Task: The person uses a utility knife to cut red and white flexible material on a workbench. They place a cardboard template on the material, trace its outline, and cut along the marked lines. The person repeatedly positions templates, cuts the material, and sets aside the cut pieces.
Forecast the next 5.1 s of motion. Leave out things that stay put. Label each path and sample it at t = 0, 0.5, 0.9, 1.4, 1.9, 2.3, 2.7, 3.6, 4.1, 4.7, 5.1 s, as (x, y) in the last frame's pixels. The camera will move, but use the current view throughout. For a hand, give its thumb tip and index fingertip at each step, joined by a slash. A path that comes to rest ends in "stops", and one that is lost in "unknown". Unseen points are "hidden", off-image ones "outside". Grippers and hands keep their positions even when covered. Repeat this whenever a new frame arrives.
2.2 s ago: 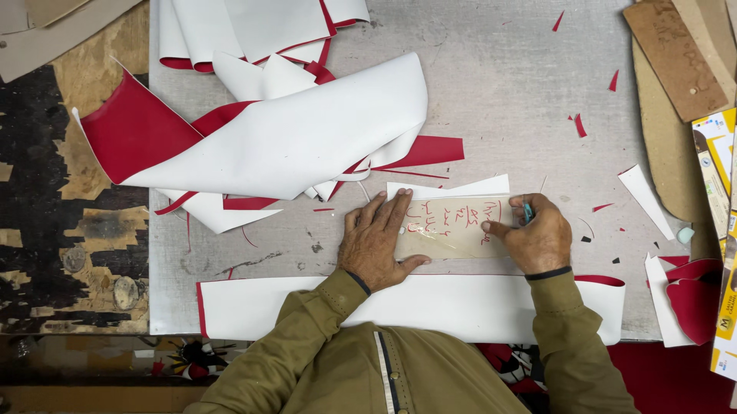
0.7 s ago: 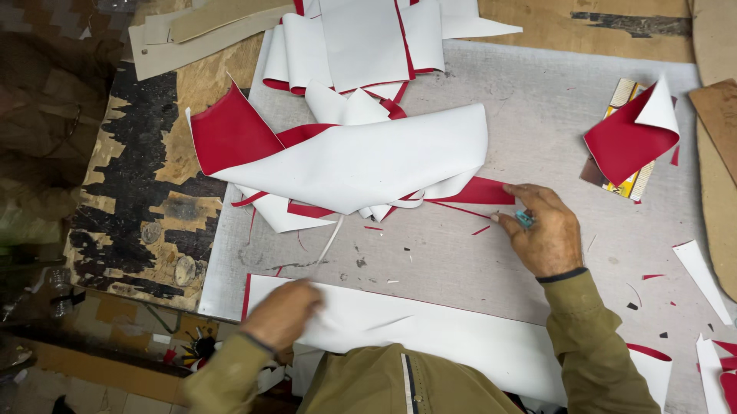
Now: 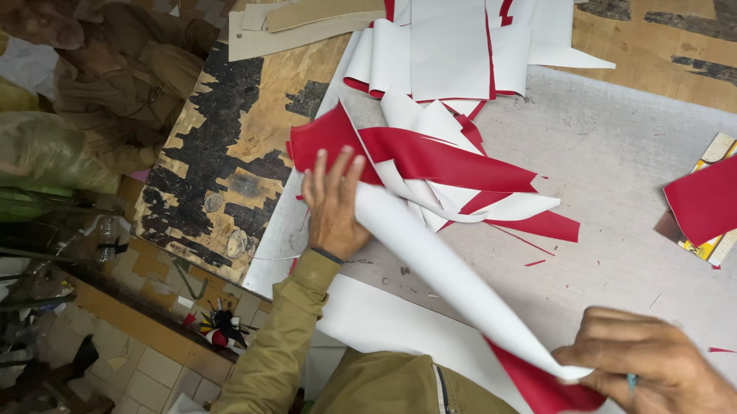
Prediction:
teal utility knife: (631, 382) (515, 201) (466, 152) (678, 238) (678, 344) (694, 356) outside outside (626, 332) outside outside
rectangular cardboard template with yellow printed back: (702, 236) (702, 236) (702, 236) (702, 236) (702, 236) (702, 236) (702, 236) (702, 236) (702, 236) (719, 189) (715, 188)
large folded red and white sheet: (438, 265) (224, 94) (312, 145) stops
white notched polygonal sheet: (432, 132) (432, 132) (423, 142) (567, 205) (612, 272) (615, 277) (625, 340) (629, 252) (604, 253) (591, 265) (585, 264)
red and white rectangular piece: (705, 201) (705, 201) (705, 201) (705, 201) (705, 201) (705, 201) (705, 201) (705, 201) (705, 201) outside outside
curved red scrap: (443, 163) (421, 162) (428, 185) (376, 212) (378, 194) stops
white strip with red tip: (541, 224) (541, 224) (541, 224) (541, 224) (541, 224) (541, 224) (541, 224) (457, 194) (473, 195) stops
left hand: (382, 215)/(361, 168) (158, 84)/(142, 49) (388, 224)/(382, 149) (342, 200)/(365, 179) (522, 254)/(514, 203) (524, 242)/(525, 217) (490, 341)/(494, 322) (507, 225)/(488, 196) (514, 250)/(513, 206) (497, 283)/(500, 265) (506, 293)/(505, 258)
right hand: (577, 369)/(556, 343) (483, 201)/(489, 178) (445, 167)/(458, 157) (634, 217)/(641, 207) (655, 330)/(687, 318) (664, 332)/(670, 325) (711, 366)/(712, 350) (693, 231)/(716, 213) (607, 323)/(671, 316) (679, 231)/(721, 248) (679, 232)/(723, 242)

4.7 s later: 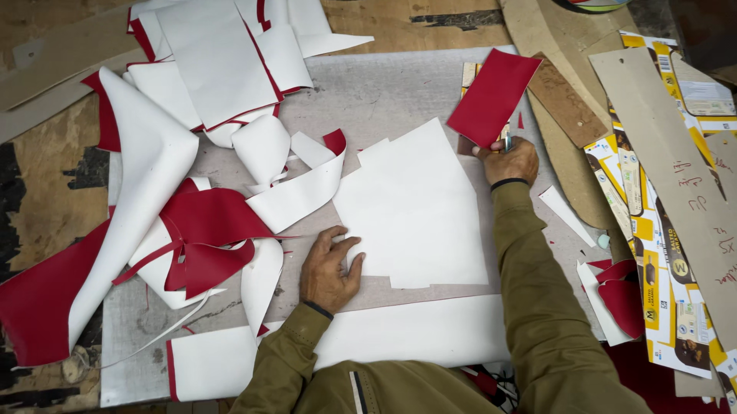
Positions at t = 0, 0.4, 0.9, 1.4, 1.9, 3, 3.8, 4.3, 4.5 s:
teal utility knife: (507, 140) (514, 135) (520, 128) (501, 200) (481, 279) (487, 277) (543, 176) (449, 227) (462, 225)
rectangular cardboard template with yellow printed back: (473, 109) (471, 110) (487, 121) (543, 133) (415, 248) (426, 245) (432, 244) (427, 243) (420, 242)
white notched polygonal sheet: (415, 207) (412, 207) (412, 207) (410, 209) (402, 196) (406, 190) (405, 190) (407, 194) (408, 183)
red and white rectangular piece: (494, 98) (494, 101) (492, 107) (494, 167) (494, 167) (494, 167) (491, 168) (513, 126) (513, 126)
left hand: (362, 258)/(358, 241) (374, 262)/(360, 233) (373, 261)/(361, 234) (373, 267)/(358, 225) (373, 277)/(366, 253) (376, 278)/(375, 257) (395, 283)/(404, 260) (388, 286)/(406, 258) (388, 290)/(407, 258)
right hand: (471, 150)/(502, 150) (472, 151)/(501, 145) (480, 149)/(522, 134) (592, 206)/(587, 180) (462, 275)/(459, 249) (483, 267)/(478, 257) (520, 180)/(537, 158) (467, 220)/(453, 210) (417, 232)/(398, 220)

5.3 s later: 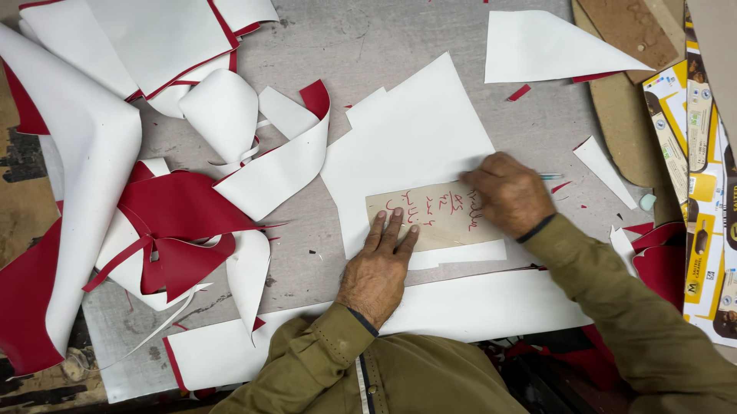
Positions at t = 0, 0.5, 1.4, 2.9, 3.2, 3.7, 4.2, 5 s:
teal utility knife: (541, 177) (504, 193) (411, 255) (496, 247) (593, 241) (492, 200) (469, 250) (421, 215)
rectangular cardboard template with yellow printed back: (433, 217) (445, 213) (440, 211) (438, 216) (436, 216) (444, 252) (430, 245) (385, 177)
white notched polygonal sheet: (409, 144) (411, 139) (424, 120) (418, 125) (415, 122) (412, 139) (390, 138) (390, 138)
white rectangular piece: hidden hidden hidden hidden hidden (421, 200) (533, 68) (533, 68)
left hand: (390, 264)/(410, 230) (410, 223)/(442, 197) (419, 200)/(441, 196) (434, 205)/(429, 196) (423, 202)/(443, 199) (395, 243)/(384, 176) (363, 236)/(371, 202) (339, 247)/(312, 211)
right hand: (487, 186)/(465, 177) (499, 196)/(505, 189) (410, 259)/(413, 244) (444, 257)/(426, 249) (552, 238)/(548, 230) (469, 205)/(480, 193) (463, 270)/(467, 206) (431, 197)/(414, 190)

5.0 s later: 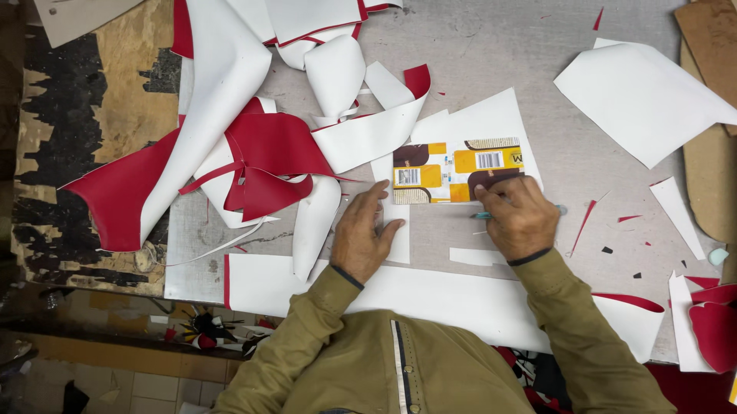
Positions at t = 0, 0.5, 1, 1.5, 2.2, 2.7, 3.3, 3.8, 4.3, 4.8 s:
teal utility knife: (484, 215) (532, 220) (542, 198) (541, 240) (542, 241) (541, 239) (632, 204) (476, 145) (460, 120) hidden
rectangular cardboard template with yellow printed back: (458, 171) (459, 174) (458, 172) (482, 188) (485, 189) (486, 190) (488, 193) (487, 206) (497, 207) (489, 198)
white notched polygonal sheet: (466, 129) (471, 129) (474, 126) (500, 143) (501, 144) (502, 143) (496, 141) (504, 139) (507, 128) (524, 125)
left hand: (400, 223)/(386, 183) (412, 209)/(405, 191) (411, 209)/(406, 191) (426, 214)/(426, 199) (425, 217)/(426, 199) (429, 218)/(430, 208) (500, 297)/(489, 227) (507, 303)/(491, 228) stops
right hand: (497, 201)/(484, 189) (512, 211)/(534, 185) (521, 197)/(555, 175) (526, 228)/(537, 214) (529, 226)/(541, 213) (529, 225)/(537, 216) (590, 193)/(600, 188) (454, 205)/(428, 203) (450, 184)/(431, 186) (459, 145)/(445, 139)

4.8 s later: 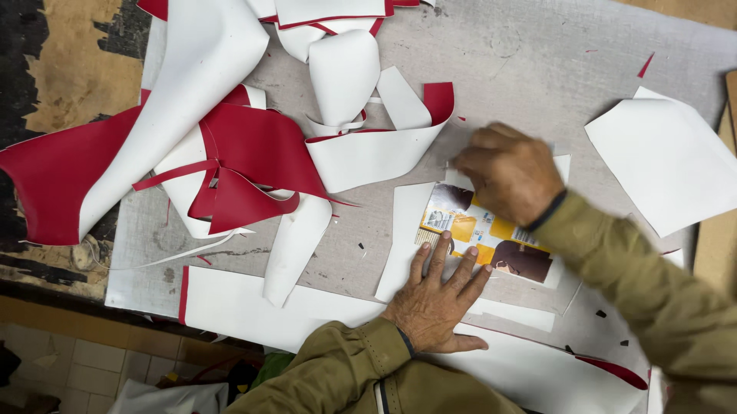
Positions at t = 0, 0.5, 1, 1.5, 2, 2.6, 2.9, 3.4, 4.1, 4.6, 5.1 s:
teal utility knife: hidden hidden hidden (560, 226) (544, 330) (537, 306) (534, 294) (518, 206) (687, 143) (601, 167) (553, 178)
rectangular cardboard template with yellow printed back: (488, 233) (471, 224) (471, 223) (473, 214) (486, 223) (492, 224) (488, 220) (458, 238) (475, 260) (483, 235) (596, 80)
white notched polygonal sheet: (547, 173) (541, 182) (533, 189) (533, 189) (533, 189) (533, 189) (533, 189) (533, 189) (533, 189) (533, 189) (497, 174)
white rectangular piece: hidden hidden hidden hidden hidden hidden hidden (475, 201) (644, 149) (582, 36) (582, 36)
left hand: (485, 347)/(484, 268) (480, 345)/(480, 268) (478, 325)/(475, 265) (468, 241)/(509, 238) (473, 232)/(494, 230) (428, 221)/(489, 214) (441, 213)/(492, 215) (422, 259)/(466, 174) (428, 283)/(451, 230) (461, 220)/(478, 196) (399, 287)/(403, 238)
right hand: (469, 177)/(456, 168) (470, 191)/(464, 186) (600, 236)/(598, 235) (552, 233)/(565, 221) (531, 329)/(534, 312) (432, 248)/(426, 240) (477, 266)/(462, 251) (488, 225)/(510, 201) (657, 160)/(681, 124) (554, 218)/(554, 164) (520, 187)/(548, 150)

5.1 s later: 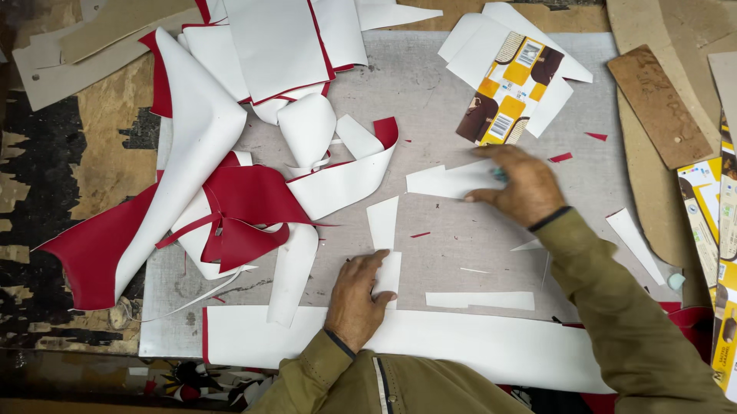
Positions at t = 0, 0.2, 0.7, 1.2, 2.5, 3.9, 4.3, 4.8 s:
teal utility knife: (500, 175) (492, 186) (506, 173) (460, 304) (559, 298) (558, 306) (515, 279) (505, 270)
white notched polygonal sheet: (451, 181) (453, 178) (456, 171) (421, 306) hidden hidden hidden hidden
curved red scrap: (248, 207) (248, 207) (248, 207) (248, 207) (470, 285) (483, 283) (464, 272) (466, 262)
narrow white offcut: (385, 241) (388, 246) (416, 248) (420, 251) (432, 286) (416, 232) stops
left hand: (392, 295)/(386, 250) (391, 290)/(393, 256) (404, 285)/(415, 266) (408, 268)/(413, 255) (413, 374)/(400, 274) (396, 301)/(418, 258) (458, 313)/(457, 262) (456, 292)/(451, 241)
right hand: (476, 188)/(488, 153) (474, 214)/(477, 203) (480, 194)/(489, 167) (455, 308)/(454, 290) (511, 272)/(526, 260) (538, 267)/(537, 247) (512, 279)/(500, 253) (482, 269)/(485, 248)

